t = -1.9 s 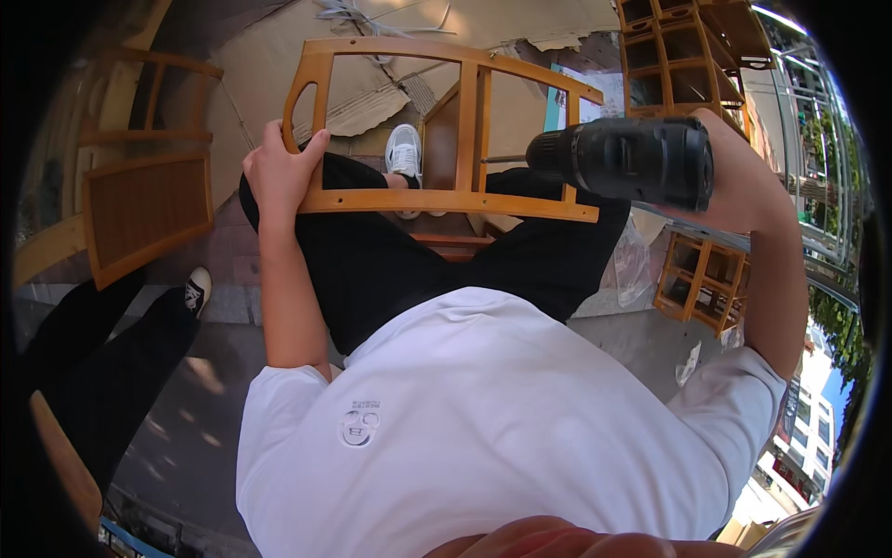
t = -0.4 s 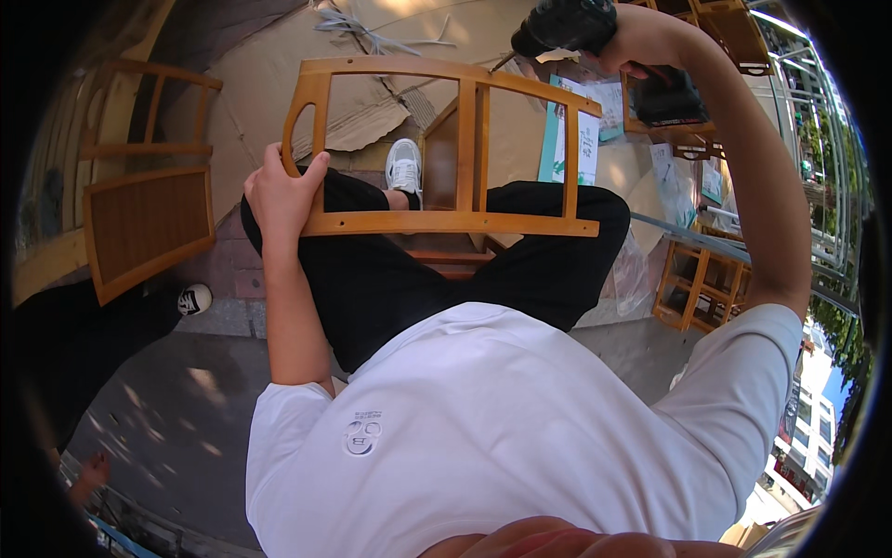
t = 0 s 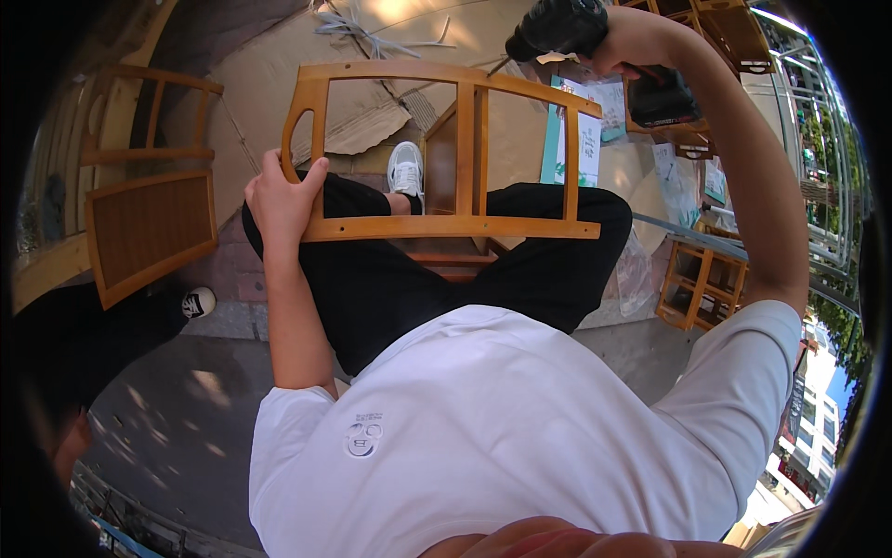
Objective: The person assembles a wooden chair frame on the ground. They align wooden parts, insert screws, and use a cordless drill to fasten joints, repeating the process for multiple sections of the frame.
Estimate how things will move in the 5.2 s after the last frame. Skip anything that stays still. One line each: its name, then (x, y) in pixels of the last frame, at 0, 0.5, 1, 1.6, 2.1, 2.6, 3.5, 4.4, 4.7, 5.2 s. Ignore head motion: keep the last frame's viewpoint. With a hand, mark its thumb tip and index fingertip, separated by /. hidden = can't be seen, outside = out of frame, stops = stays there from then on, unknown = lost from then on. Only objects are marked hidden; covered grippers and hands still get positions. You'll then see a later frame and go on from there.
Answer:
black cordless drill: (585, 39) (757, 142) (626, 340) (573, 330) hidden hidden hidden hidden hidden hidden
wooden side frame with attached shelf: (452, 153) (441, 145) (374, 127) (402, 147) (457, 138) (449, 155) (441, 147) (491, 81) (497, 74) (464, 78)
wooden shelf panel: (153, 232) (153, 232) (153, 232) (153, 232) (153, 232) (153, 232) (180, 197) (237, 90) (319, 108) (336, 94)
left hand: (323, 160)/(287, 158) (309, 152)/(276, 150) (274, 145)/(240, 146) (293, 165)/(267, 172) (326, 136)/(289, 138) (155, 178)/(149, 181) (176, 227)/(171, 222) (215, 95)/(206, 76) (320, 83)/(305, 70) (329, 148)/(325, 146)
right hand: (606, 74)/(610, 71) (735, 144)/(734, 142) (590, 326)/(589, 330) (554, 313)/(547, 318) (631, 254)/(639, 240) (471, 202)/(466, 176) (459, 156)/(497, 112) (490, 74)/(526, 31) (511, 66)/(541, 28) (468, 77)/(497, 36)

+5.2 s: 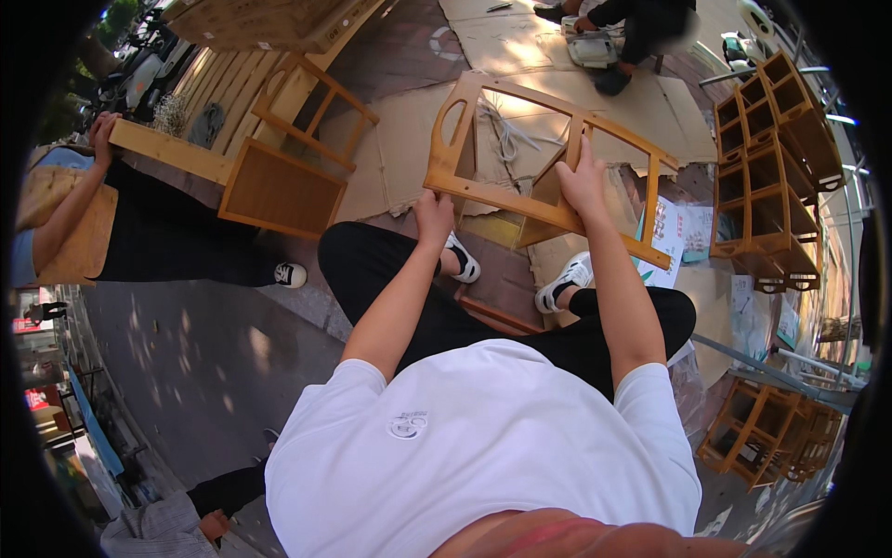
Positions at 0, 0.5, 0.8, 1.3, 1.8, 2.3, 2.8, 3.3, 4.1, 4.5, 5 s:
wooden side frame with attached shelf: (557, 165) (562, 169) (552, 173) (552, 173) (518, 173) (501, 160) (488, 161) (489, 161) (492, 159) stops
wooden shelf panel: (464, 153) (486, 160) (473, 160) (503, 167) (484, 170) (465, 152) (453, 148) (453, 147) (457, 147) (466, 140) (466, 141)
small metal screws: hidden hidden hidden hidden (615, 317) (615, 317) (615, 317) (615, 317) (615, 317) (615, 317) (597, 317)
left hand: (448, 191)/(445, 189) (472, 196)/(462, 192) (459, 204)/(433, 200) (458, 193)/(457, 170) (440, 184)/(434, 165) (424, 187)/(418, 167) (416, 190)/(410, 169) (415, 188)/(408, 168) (423, 187)/(413, 167) (428, 181)/(421, 160) (428, 184)/(420, 164)
right hand: (559, 164)/(588, 136) (562, 173)/(586, 145) (551, 173)/(575, 151) (607, 171)/(628, 153) (632, 355)/(629, 356) (596, 311)/(598, 312) (611, 312)/(613, 309) (593, 314)/(597, 316) (595, 320)/(594, 322) (602, 321)/(596, 322) (591, 318)/(587, 324)

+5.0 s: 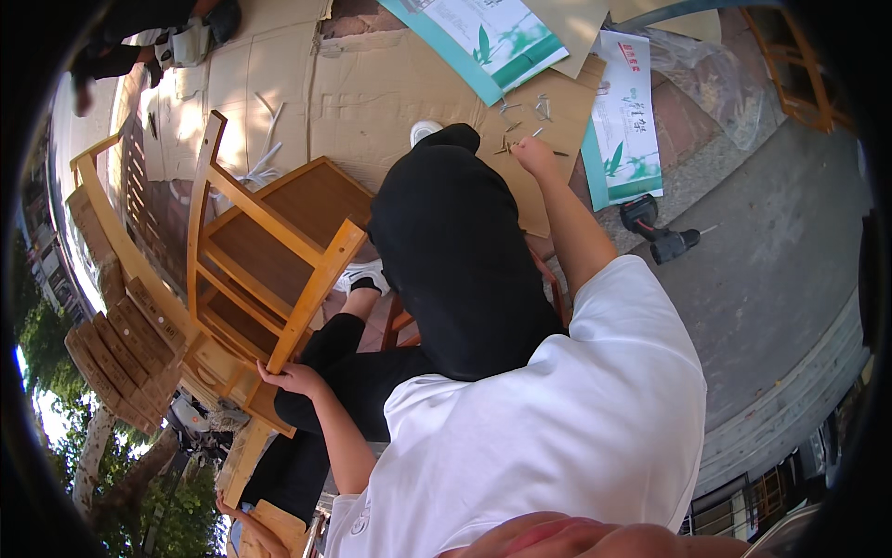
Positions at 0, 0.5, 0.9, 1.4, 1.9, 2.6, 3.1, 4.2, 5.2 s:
wooden side frame with attached shelf: (261, 258) (261, 262) (263, 261) (263, 261) (264, 259) hidden hidden (255, 272) (249, 326)
wooden shelf panel: (238, 318) (239, 319) (241, 321) (242, 322) (240, 319) (238, 315) (240, 317) (245, 315) (269, 324)
small metal screws: (510, 145) (500, 139) (503, 133) (500, 131) (496, 129) (537, 150) (530, 147) (256, 360) (269, 373)
left hand: (273, 361)/(257, 360) (274, 363)/(258, 363) (275, 362)/(259, 362) (275, 362)/(260, 362) (275, 362)/(259, 363) (274, 362)/(258, 362) (276, 361)/(259, 361) (289, 326)/(266, 340) (284, 326)/(283, 322)
right hand: (513, 143)/(520, 149) (498, 155)/(499, 144) (502, 138)/(501, 139) (503, 135)/(506, 130) (496, 135)/(494, 132) (535, 155)/(540, 151) (532, 151)/(533, 150) (264, 331)/(258, 330) (272, 354)/(268, 358)

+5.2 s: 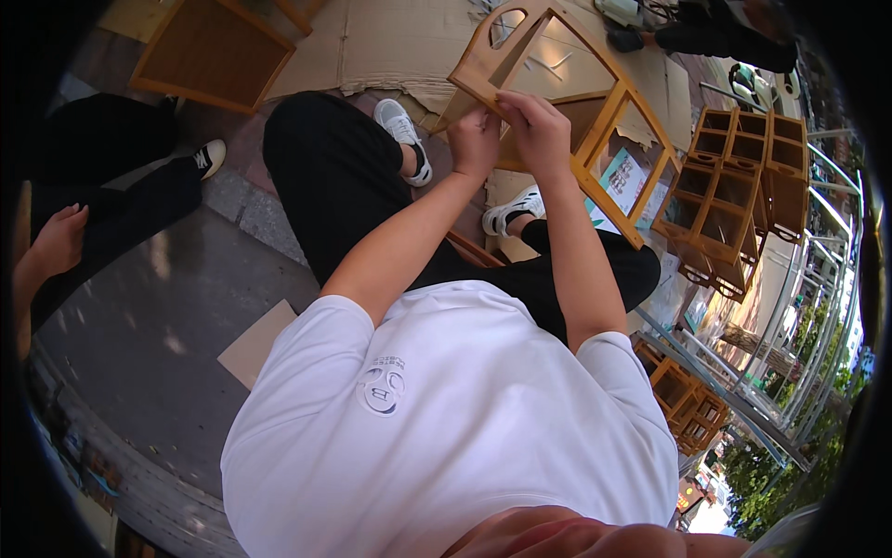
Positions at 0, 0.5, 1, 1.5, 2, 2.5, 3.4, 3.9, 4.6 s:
wooden shelf panel: (491, 84) (492, 80) (510, 65) (502, 64) (506, 60) (498, 60) (489, 62) (460, 95) (448, 101)
left hand: (496, 108)/(496, 105) (498, 102)/(496, 93) (488, 105)/(485, 93) (465, 106)/(461, 97) (456, 103)/(450, 95) (466, 109)/(463, 99) (474, 114)/(475, 96) (490, 115)/(489, 98) (497, 114)/(496, 99)
right hand: (507, 105)/(503, 96) (511, 101)/(501, 87) (501, 110)/(497, 100) (457, 105)/(466, 100) (466, 105)/(473, 98) (478, 109)/(488, 103) (492, 107)/(500, 96) (504, 101)/(507, 95) (504, 104)/(508, 96)

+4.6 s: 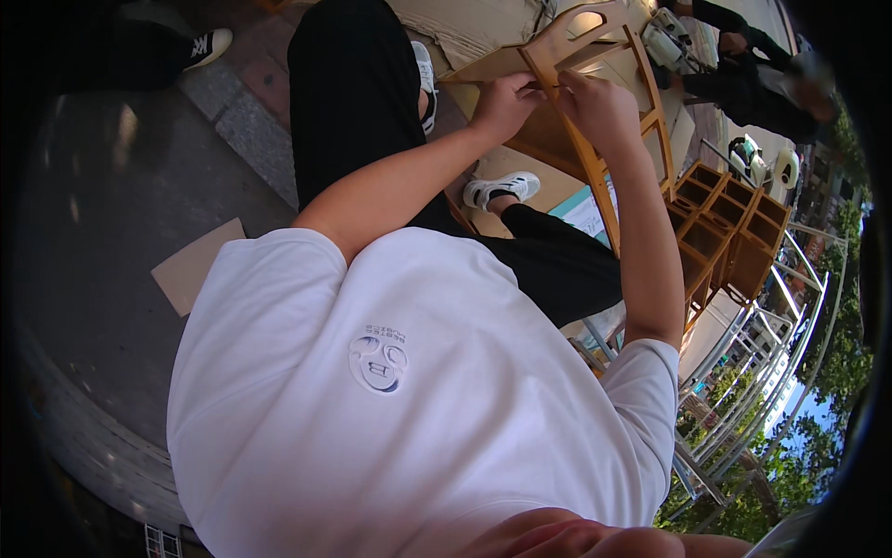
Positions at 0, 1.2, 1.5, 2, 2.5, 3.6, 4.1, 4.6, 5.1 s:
wooden side frame with attached shelf: (613, 133) (616, 125) (616, 124) (617, 127) (617, 119) (611, 116) (613, 107) (626, 121) (582, 116)
wooden shelf panel: (502, 64) (499, 60) (499, 59) (500, 59) (497, 60) (579, 43) (577, 44) (594, 65) (543, 43)
small metal screws: hidden hidden hidden hidden hidden hidden hidden (642, 138) (638, 60)
left hand: (544, 94)/(547, 82) (547, 86)/(552, 72) (551, 85)/(557, 72) (557, 89)/(564, 78) (536, 81)/(539, 73) (502, 71)/(482, 68) (502, 72)/(484, 70) (487, 95)/(471, 78) (603, 27)/(607, 11)
right hand: (561, 89)/(567, 84) (574, 81)/(576, 76) (576, 83)/(577, 79) (578, 85)/(580, 80) (541, 80)/(560, 79) (516, 72)/(521, 63) (517, 77)/(523, 69) (644, 138)/(643, 140) (642, 62)/(627, 63)

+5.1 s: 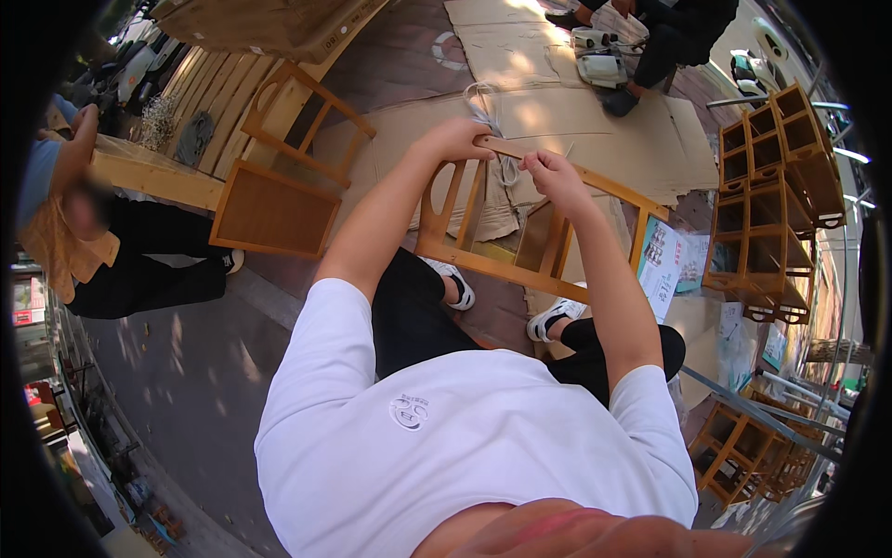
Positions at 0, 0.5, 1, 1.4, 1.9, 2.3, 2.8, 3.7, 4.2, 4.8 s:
wooden side frame with attached shelf: (544, 230) (550, 227) (562, 232) (569, 235) (576, 236) (581, 238) (586, 238) (574, 231) stops
wooden shelf panel: (276, 213) (276, 213) (276, 213) (276, 213) (276, 213) (276, 213) (276, 213) (276, 213) (287, 215) (793, 231)
small metal screws: (524, 159) (490, 137) (488, 134) (486, 133) (489, 132) (488, 131) (488, 130) hidden hidden hidden
left hand: (490, 153)/(487, 132) (482, 156)/(489, 142) (485, 153)/(490, 143) (485, 152)/(494, 142) (485, 150)/(487, 141) (486, 151)/(492, 140) (486, 151)/(491, 139) (331, 114)/(322, 108) (253, 215)/(241, 218) (787, 366)/(797, 340)
right hand: (526, 158)/(521, 169) (502, 131)/(497, 133) (489, 141)/(491, 134) (491, 143)/(490, 131) (488, 141)/(497, 134) (494, 140)/(493, 133) (490, 140)/(496, 134) (596, 244)/(590, 240) (608, 291)/(605, 289) (838, 387)/(797, 347)

